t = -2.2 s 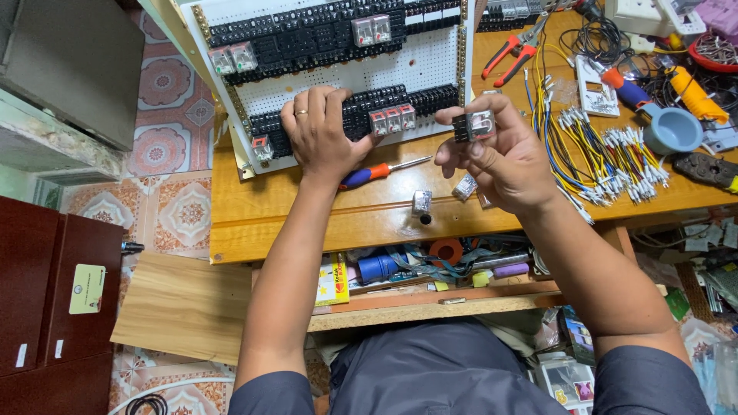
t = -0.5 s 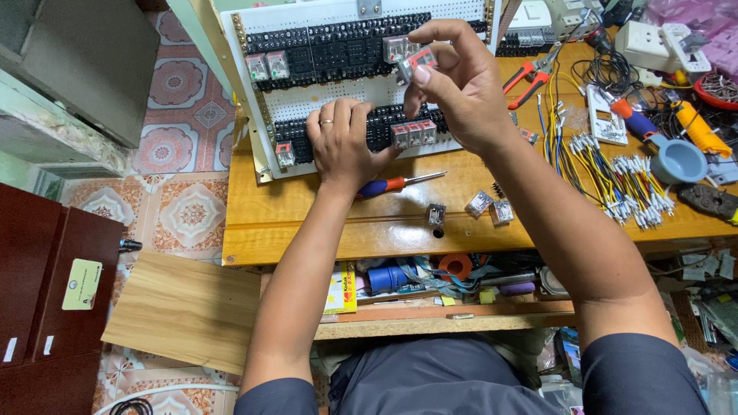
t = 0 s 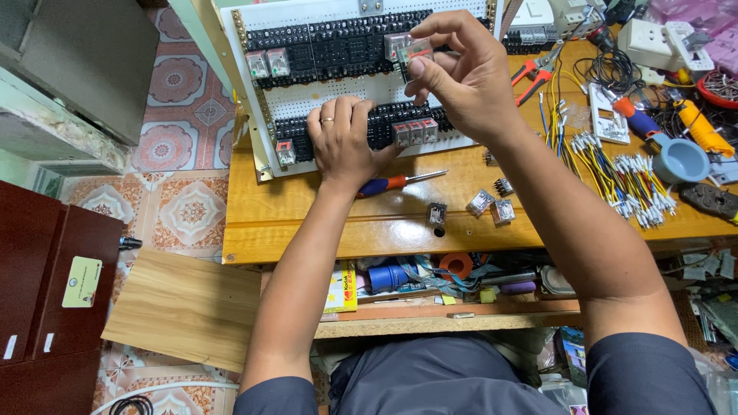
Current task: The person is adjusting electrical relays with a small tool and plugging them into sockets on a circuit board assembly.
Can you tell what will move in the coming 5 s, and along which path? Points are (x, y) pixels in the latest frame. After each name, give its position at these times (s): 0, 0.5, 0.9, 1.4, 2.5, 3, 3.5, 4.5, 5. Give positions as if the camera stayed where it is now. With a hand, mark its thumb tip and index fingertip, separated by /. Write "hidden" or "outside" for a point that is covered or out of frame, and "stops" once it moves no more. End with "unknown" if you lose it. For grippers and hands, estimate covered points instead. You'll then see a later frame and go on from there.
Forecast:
clear plug-in relay with red tab: (414, 55) (389, 43) (376, 51) stops
clear plug-in relay with red tab: (503, 187) (503, 187) (503, 187) (503, 187) (503, 187) (508, 182) (486, 175) (404, 150) (319, 142)
left hand: (407, 127)/(371, 109) (395, 132)/(370, 108) (400, 135)/(370, 107) (406, 131)/(367, 111) (402, 134)/(372, 110) (412, 134)/(371, 109) (393, 142)/(372, 108) (210, 139)/(217, 116) (275, 157)/(278, 128)
right hand: (409, 64)/(417, 36) (383, 56)/(387, 24) (394, 48)/(382, 39) (371, 64)/(374, 33) (481, 96)/(484, 86) (513, 189)/(503, 169) (486, 187)/(486, 160) (402, 164)/(402, 138) (320, 148)/(316, 133)

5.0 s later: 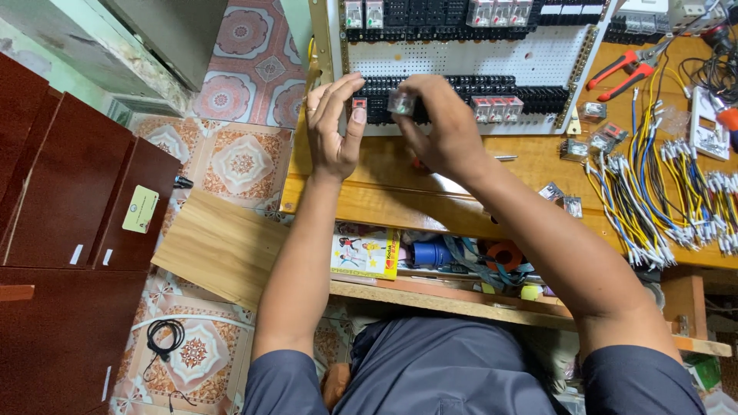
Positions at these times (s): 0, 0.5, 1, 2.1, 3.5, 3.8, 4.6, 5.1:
clear plug-in relay with red tab: (402, 103) (449, 98) (502, 100) (419, 112) (411, 117) (413, 119) (413, 109) (413, 109)
left hand: (358, 110)/(363, 83) (359, 109)/(369, 85) (358, 108)/(370, 88) (373, 109)/(368, 87) (412, 114)/(340, 67) (413, 116)/(342, 70) (415, 118)/(346, 72) (416, 118)/(348, 72)
right hand: (400, 109)/(402, 92) (444, 106)/(453, 83) (488, 108)/(505, 82) (415, 118)/(416, 97) (416, 109)/(418, 99) (418, 120)/(417, 101) (576, 209)/(575, 185) (596, 207)/(596, 183)

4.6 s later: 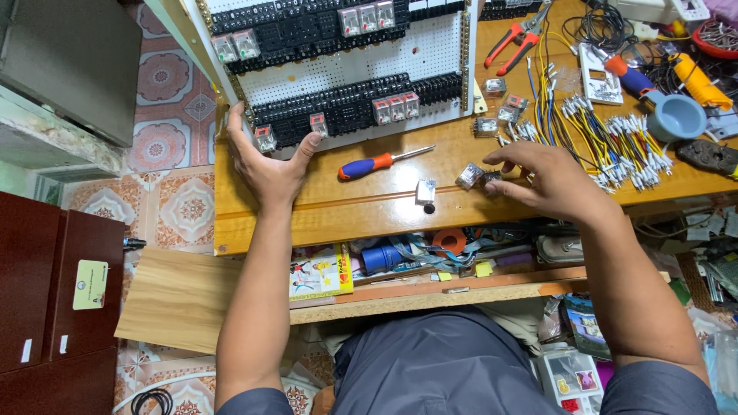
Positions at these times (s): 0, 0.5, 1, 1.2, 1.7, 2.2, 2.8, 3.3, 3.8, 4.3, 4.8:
clear plug-in relay with red tab: (490, 182) (490, 182) (495, 183) (499, 179) (502, 170) (494, 178) (412, 124) (369, 116) (367, 115) (365, 117) (409, 110)
right hand: (492, 184)/(486, 162) (511, 177)/(505, 155) (500, 196)/(492, 166) (500, 194)/(501, 163) (503, 188)/(513, 143) (509, 182)/(490, 160) (412, 138)/(411, 110) (369, 128)/(368, 105) (369, 121)/(365, 105) (372, 127)/(363, 106) (416, 116)/(395, 94)

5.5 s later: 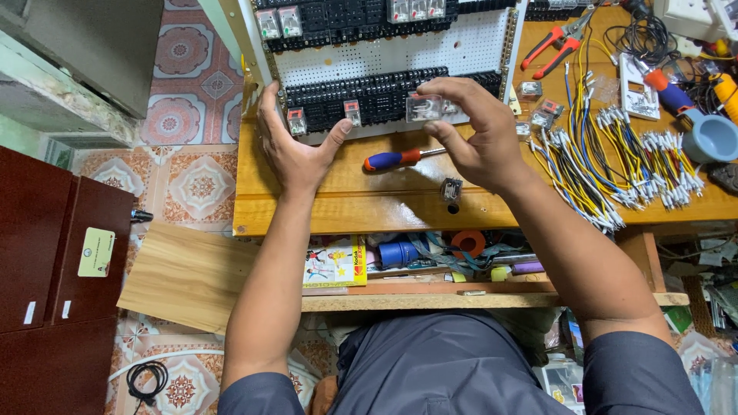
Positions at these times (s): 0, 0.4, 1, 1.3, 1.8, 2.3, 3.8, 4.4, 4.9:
clear plug-in relay with red tab: (424, 108) (387, 110) stops
right hand: (427, 121)/(425, 91) (386, 121)/(389, 99) (385, 124)/(386, 102) (389, 122)/(386, 102) (390, 119)/(388, 105) (386, 125)/(387, 101) (402, 105)/(403, 63) (398, 101)/(404, 68) (387, 119)/(408, 69)

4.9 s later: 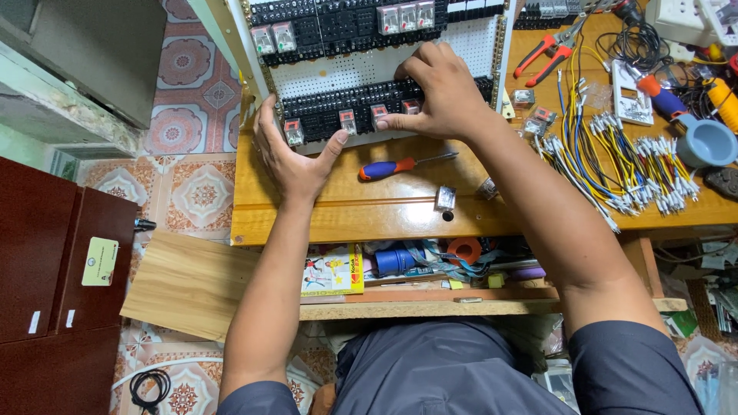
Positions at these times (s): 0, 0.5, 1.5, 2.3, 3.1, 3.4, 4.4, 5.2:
clear plug-in relay with red tab: (489, 188) (489, 188) (507, 158) (522, 154) (531, 156) (537, 163) (533, 170) (519, 168)
right hand: (381, 127)/(401, 78) (467, 170)/(466, 149) (499, 172)/(508, 154) (507, 163)/(531, 137) (511, 172)/(553, 130) (513, 175)/(545, 131) (519, 191)/(540, 138) (499, 184)/(521, 147)

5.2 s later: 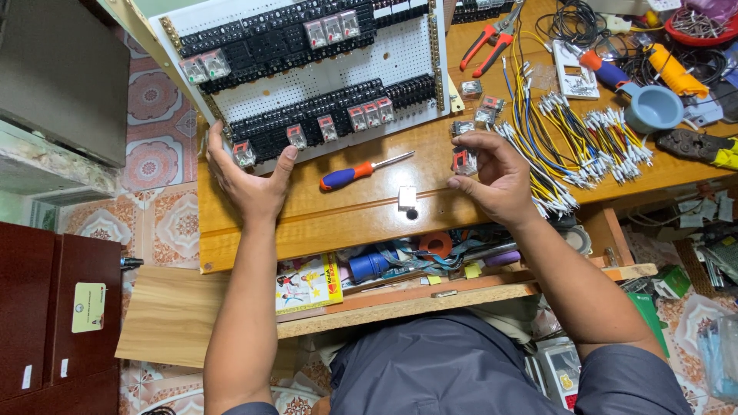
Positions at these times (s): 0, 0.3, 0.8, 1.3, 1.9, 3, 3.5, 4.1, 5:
clear plug-in relay with red tab: (464, 161) (471, 158) (473, 163) (484, 153) (483, 146) (342, 129) stops
right hand: (449, 179)/(464, 141) (450, 176)/(469, 136) (451, 178)/(476, 135) (477, 165)/(485, 136) (485, 149)/(483, 127) (345, 129)/(335, 116) (335, 133)/(331, 115) (338, 126)/(334, 96) (336, 129)/(331, 95)

